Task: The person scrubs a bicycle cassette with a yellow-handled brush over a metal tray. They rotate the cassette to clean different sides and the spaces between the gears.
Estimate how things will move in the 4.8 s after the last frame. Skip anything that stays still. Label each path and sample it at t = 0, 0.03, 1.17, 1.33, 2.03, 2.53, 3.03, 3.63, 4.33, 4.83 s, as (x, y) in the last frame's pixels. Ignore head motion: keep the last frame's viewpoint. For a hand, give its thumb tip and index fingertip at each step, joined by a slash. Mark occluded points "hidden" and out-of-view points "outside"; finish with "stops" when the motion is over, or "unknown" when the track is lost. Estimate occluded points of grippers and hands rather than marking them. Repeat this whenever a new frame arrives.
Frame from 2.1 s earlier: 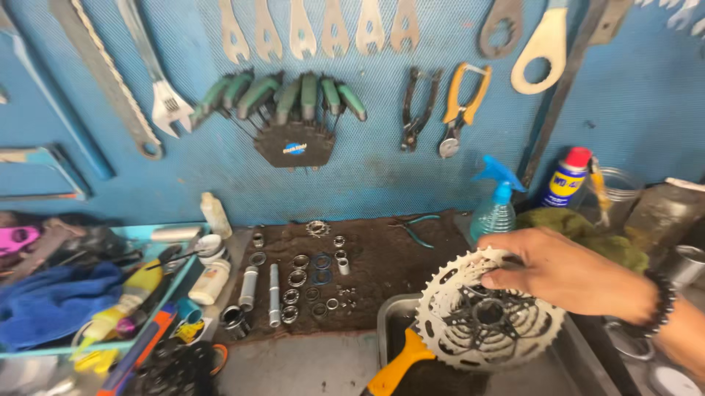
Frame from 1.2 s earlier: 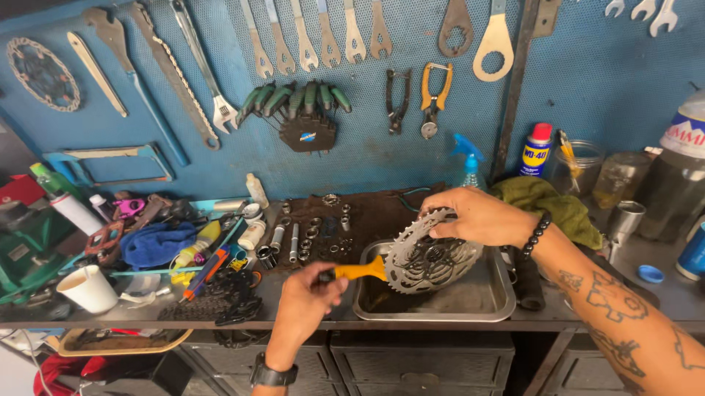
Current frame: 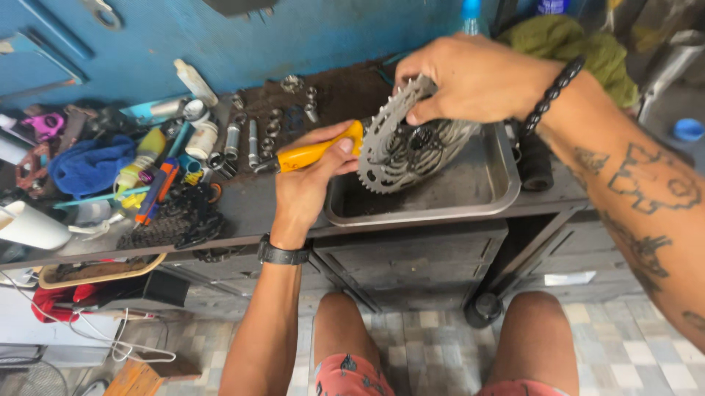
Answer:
yellow-handled brush: (319, 151) (320, 149) (321, 157) (315, 164) (322, 154) (322, 164) (318, 176) (316, 177) (314, 157) (312, 128)
left hand: (343, 140)/(346, 125) (344, 143)/(348, 129) (350, 151)/(348, 130) (346, 154)/(343, 133) (349, 148)/(347, 126) (351, 157)/(348, 134) (346, 160)/(343, 138) (354, 168)/(349, 147) (338, 148)/(335, 127) (340, 126)/(339, 107)
right hand: (413, 121)/(405, 97) (413, 121)/(408, 98) (407, 117)/(402, 94) (411, 118)/(409, 96) (418, 113)/(419, 102) (413, 113)/(411, 88) (409, 111)/(409, 88) (411, 115)/(404, 87) (406, 125)/(399, 92) (406, 117)/(410, 93)

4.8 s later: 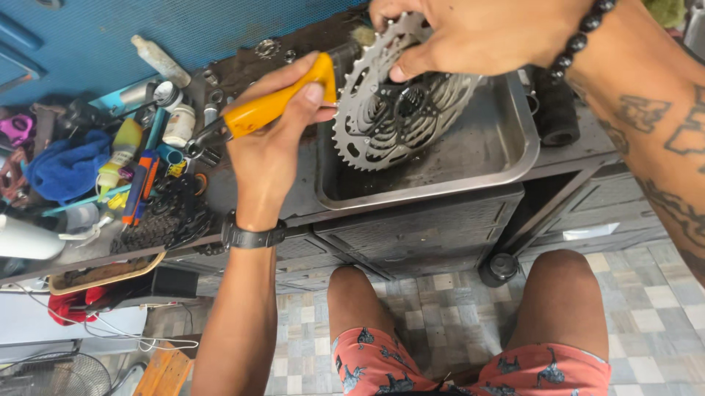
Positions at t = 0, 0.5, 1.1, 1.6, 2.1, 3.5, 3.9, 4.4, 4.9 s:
silver bicycle cassette: (403, 99) (394, 92) (380, 96) (369, 116) (387, 124) (379, 84) (383, 86) stops
yellow-handled brush: (280, 103) (265, 54) (276, 61) (276, 73) (278, 123) (256, 64) (248, 74) (245, 87) (253, 86)
left hand: (314, 98)/(311, 74) (299, 49)/(313, 42) (291, 49)/(316, 45) (288, 54)/(313, 62) (288, 98)/(311, 99) (273, 38)/(299, 35) (265, 48)/(291, 45) (267, 66)/(293, 60) (272, 64)/(292, 53)
right hand: (394, 77)/(396, 46) (396, 67)/(404, 43) (383, 73)/(389, 56) (378, 89)/(375, 71) (387, 83)/(387, 39) (385, 39)/(389, 11) (384, 46)/(390, 17) (386, 50)/(384, 7) (391, 44)/(391, 9)

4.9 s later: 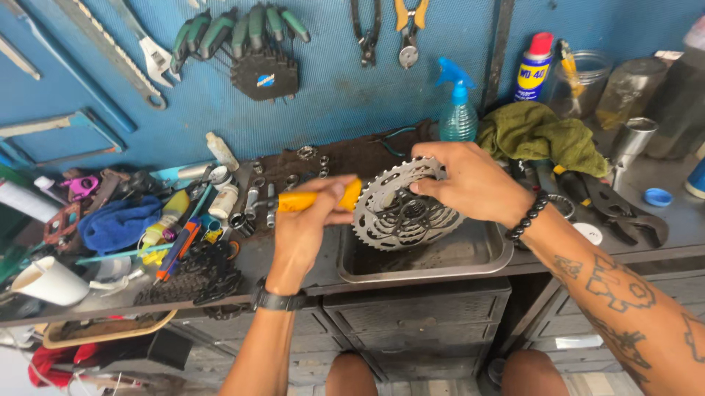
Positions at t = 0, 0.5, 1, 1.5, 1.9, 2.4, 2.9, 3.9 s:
yellow-handled brush: (319, 199) (311, 198) (336, 223) (319, 206) (318, 209) (311, 211) (371, 226) (375, 259)
left hand: (336, 187)/(348, 181) (329, 186)/(341, 178) (354, 222)/(357, 219) (338, 197)/(350, 191) (337, 197)/(349, 190) (332, 200)/(342, 193) (383, 226)/(376, 208) (384, 262)/(376, 247)
right hand: (415, 185)/(416, 164) (411, 182)/(411, 161) (414, 194)/(408, 164) (413, 192)/(406, 167) (410, 193)/(403, 173) (412, 192)/(403, 161) (405, 186)/(400, 156) (420, 194)/(414, 174)

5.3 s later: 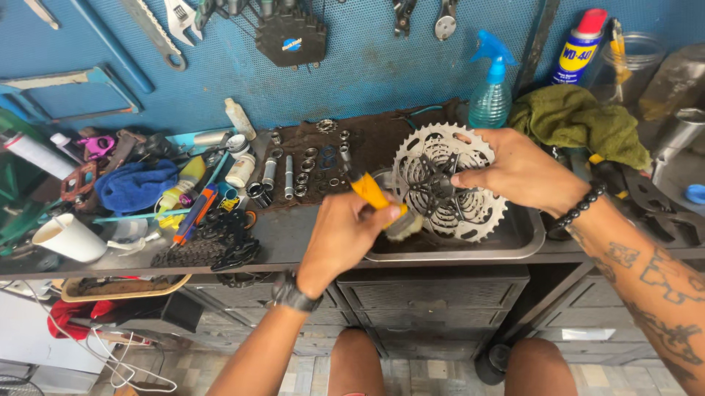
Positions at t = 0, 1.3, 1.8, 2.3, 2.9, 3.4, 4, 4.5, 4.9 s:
yellow-handled brush: (380, 200) (385, 205) (408, 212) (369, 195) (392, 223) (414, 222) (395, 220) (390, 205) (398, 206)
left hand: (399, 208)/(397, 201) (395, 217)/(382, 212) (405, 214)/(403, 203) (387, 203)/(386, 186) (402, 229)/(397, 213) (421, 225)/(417, 211) (409, 220)/(403, 210) (410, 211)/(408, 200) (412, 214)/(411, 200)
right hand: (455, 182)/(446, 154) (450, 180)/(442, 157) (447, 182)/(436, 154) (431, 178)/(423, 139) (465, 170)/(453, 153) (458, 185)/(435, 145) stops

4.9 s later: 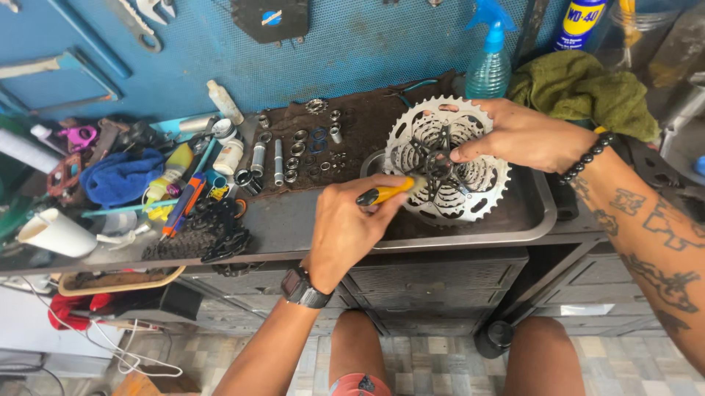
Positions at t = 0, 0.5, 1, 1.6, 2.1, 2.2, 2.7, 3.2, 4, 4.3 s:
silver bicycle cassette: (446, 162) (437, 195) (446, 163) (448, 164) (444, 162) (444, 163) (445, 164) stops
yellow-handled brush: (390, 190) (414, 253) (388, 173) (418, 187) (406, 199) (389, 186) (377, 202) (376, 201) (402, 216) (385, 182)
left hand: (405, 198)/(404, 183) (398, 249)/(413, 222) (406, 180)/(408, 168) (411, 197)/(415, 180) (416, 199)/(413, 187) (409, 194)/(405, 185) (395, 204)/(394, 194) (396, 209)/(391, 195) (396, 214)/(411, 192) (404, 195)/(404, 179)
right hand: (454, 162)/(433, 123) (442, 188)/(420, 147) (452, 159)/(425, 116) (455, 157)/(426, 119) (452, 157)/(425, 116) (452, 157)/(424, 115) (448, 157)/(428, 105) (465, 149)/(462, 116) (456, 170)/(439, 126) (457, 172)/(440, 130)

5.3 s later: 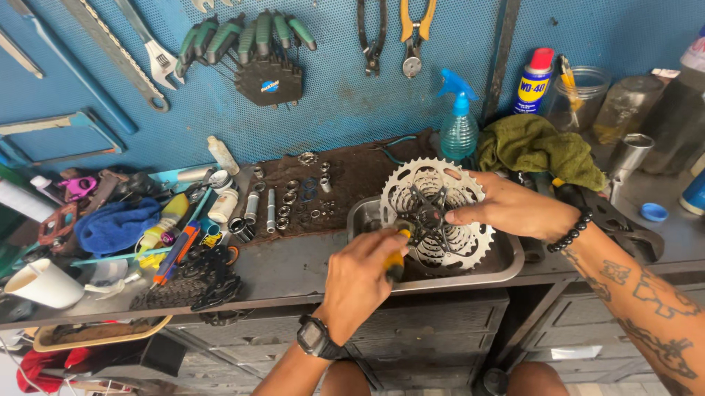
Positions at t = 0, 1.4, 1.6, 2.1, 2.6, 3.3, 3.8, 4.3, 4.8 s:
silver bicycle cassette: (436, 216) (427, 216) (429, 215) (422, 215) (431, 216) (424, 218) (420, 224) (406, 219) (406, 216)
yellow-handled brush: (395, 255) (386, 243) (389, 241) (396, 270) (392, 262) (350, 244) (398, 266) (372, 246) (341, 242)
left hand: (391, 252)/(394, 234) (407, 250)/(405, 241) (409, 250)/(407, 242) (412, 275)/(416, 261) (414, 271)/(417, 260) (375, 251)/(371, 246) (387, 274)/(396, 252) (384, 248)/(382, 238) (364, 245)/(360, 237)
right hand: (448, 221)/(430, 188) (435, 218)/(423, 174) (436, 219)/(419, 176) (433, 218)/(414, 179) (442, 219)/(427, 184) (438, 223)/(421, 192) (423, 228)/(397, 194) (411, 223)/(386, 196) (414, 219)/(389, 190)

